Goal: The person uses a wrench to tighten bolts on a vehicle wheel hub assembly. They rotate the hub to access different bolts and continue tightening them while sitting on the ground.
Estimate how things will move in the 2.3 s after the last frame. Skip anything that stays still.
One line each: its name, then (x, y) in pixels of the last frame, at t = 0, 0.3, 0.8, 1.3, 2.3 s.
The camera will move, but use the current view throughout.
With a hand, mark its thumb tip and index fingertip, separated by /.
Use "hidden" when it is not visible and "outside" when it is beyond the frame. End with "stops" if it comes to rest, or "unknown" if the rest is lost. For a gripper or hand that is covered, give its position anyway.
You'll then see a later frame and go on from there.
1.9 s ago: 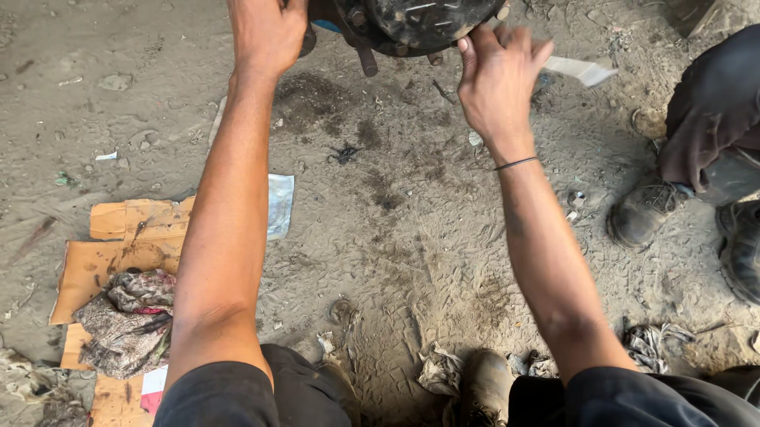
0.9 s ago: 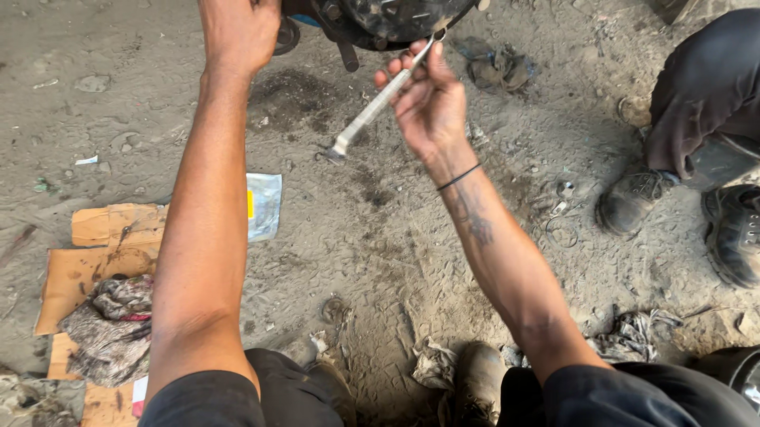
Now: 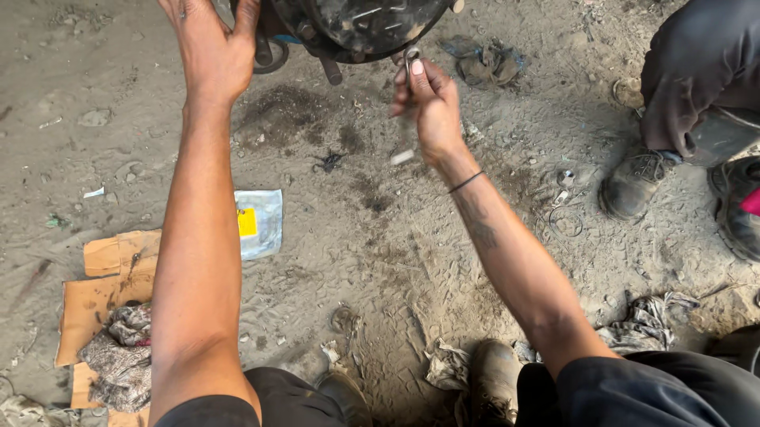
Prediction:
silver ring wrench: (408, 104) (504, 54) (413, 71) (415, 65) (374, 107)
right hand: (413, 61)/(397, 80) (424, 44)/(428, 49) (416, 62)/(406, 77) (420, 45)/(408, 54) (422, 58)/(401, 69)

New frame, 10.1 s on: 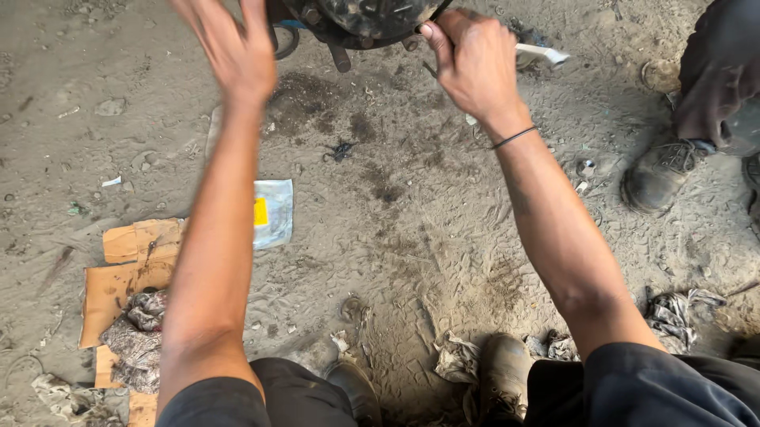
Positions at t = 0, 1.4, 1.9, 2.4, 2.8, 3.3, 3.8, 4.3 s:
silver ring wrench: (522, 50) (422, 70) (464, 39) (459, 48) (447, 61) (432, 69) (421, 73) (482, 45)
right hand: (425, 26)/(442, 39) (430, 87)/(421, 112) (468, 39)/(494, 49) (471, 64)/(496, 77) (456, 69)/(476, 94) (443, 83)/(453, 113) (424, 83)/(423, 110) (469, 16)/(460, 38)

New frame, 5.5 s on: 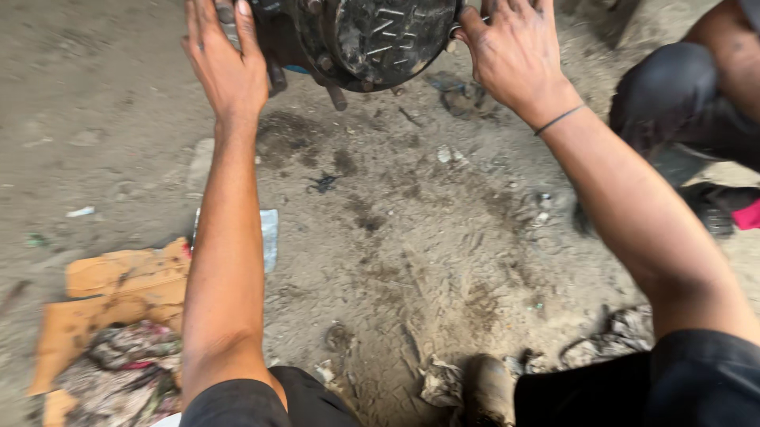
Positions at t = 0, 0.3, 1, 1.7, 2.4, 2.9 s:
silver ring wrench: (465, 26) (440, 99) (460, 30) (458, 57) (457, 85) (457, 30)
left hand: (243, 10)/outside (239, 11)/outside (239, 17)/outside (239, 24)/(223, 15) (241, 20)/(221, 7) (238, 19)/outside
right hand: (470, 36)/(478, 27) (450, 31)/(437, 45) (461, 29)/(456, 29) unknown

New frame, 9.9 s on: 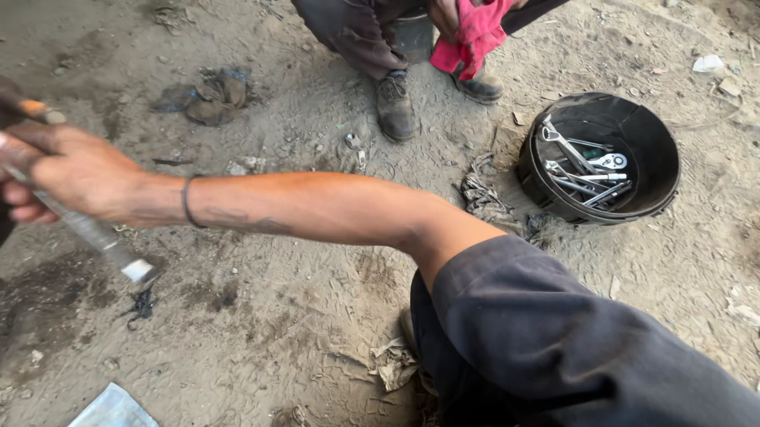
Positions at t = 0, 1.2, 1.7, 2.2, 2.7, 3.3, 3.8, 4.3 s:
silver ring wrench: (81, 223) outside (134, 108) (62, 205) (39, 171) (10, 130) (84, 221) hidden
right hand: (26, 145)/(19, 142) outside outside/(8, 129) outside/(11, 161) unknown

